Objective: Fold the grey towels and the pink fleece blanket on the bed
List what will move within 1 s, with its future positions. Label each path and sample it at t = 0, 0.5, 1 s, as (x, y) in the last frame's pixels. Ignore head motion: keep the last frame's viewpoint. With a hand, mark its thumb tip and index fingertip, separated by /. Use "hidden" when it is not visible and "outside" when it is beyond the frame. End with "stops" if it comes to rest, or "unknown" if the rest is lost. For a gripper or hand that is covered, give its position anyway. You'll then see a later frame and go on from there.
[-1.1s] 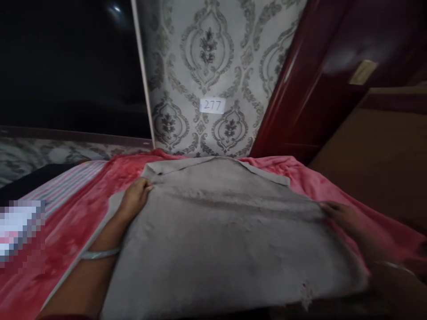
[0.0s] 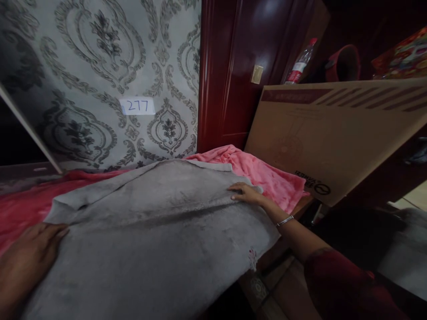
grey towel with small embroidery: (150, 240) (152, 237) (157, 249)
right hand: (230, 198)/(226, 191) (233, 187)/(233, 186) (239, 188)/(234, 187)

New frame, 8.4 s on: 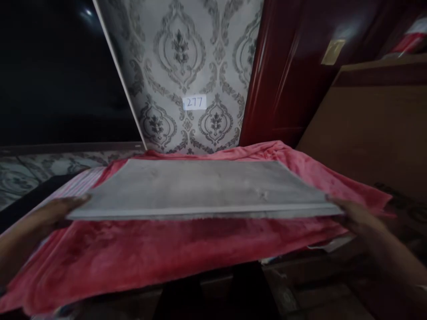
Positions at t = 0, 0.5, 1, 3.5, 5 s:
grey towel with small embroidery: hidden (209, 205) (214, 206) (192, 204) (209, 207)

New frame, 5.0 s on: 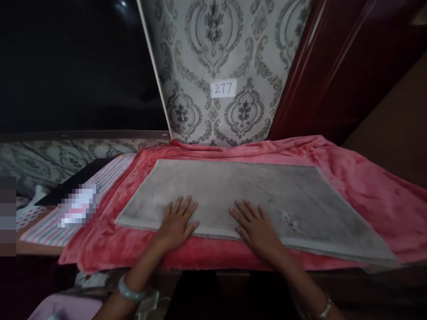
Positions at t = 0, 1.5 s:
left hand: (193, 219)/(196, 201) (170, 180)/(165, 172)
right hand: (239, 223)/(231, 208) (203, 223)/(196, 207)

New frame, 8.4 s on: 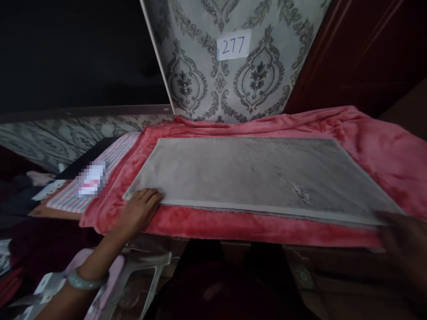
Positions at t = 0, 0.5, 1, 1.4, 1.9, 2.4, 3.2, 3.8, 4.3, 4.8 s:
left hand: (159, 202)/(164, 199) (204, 202)/(210, 203) (202, 206)/(207, 202) (237, 165)/(238, 152) (238, 162)/(238, 150) (237, 163)/(237, 151) (258, 152)/(255, 141) (257, 152)/(254, 141) (263, 151)/(263, 140) (291, 150)/(282, 139)

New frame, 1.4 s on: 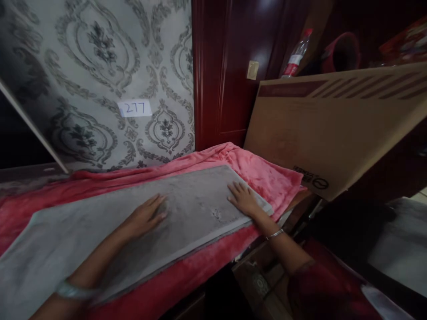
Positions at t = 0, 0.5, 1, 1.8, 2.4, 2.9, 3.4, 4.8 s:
left hand: (163, 216)/(163, 200) (167, 210)/(166, 196) (165, 211)/(164, 198) (184, 193)/(180, 182) (184, 193)/(180, 183) (188, 191)/(186, 180) (208, 183)/(201, 175) (74, 222)/(73, 214)
right hand: (228, 196)/(228, 184) (229, 195)/(231, 188) (218, 181)/(220, 174) (213, 180)/(214, 173) (206, 175)/(206, 169) (209, 174)/(208, 169) (211, 174)/(208, 170) unknown

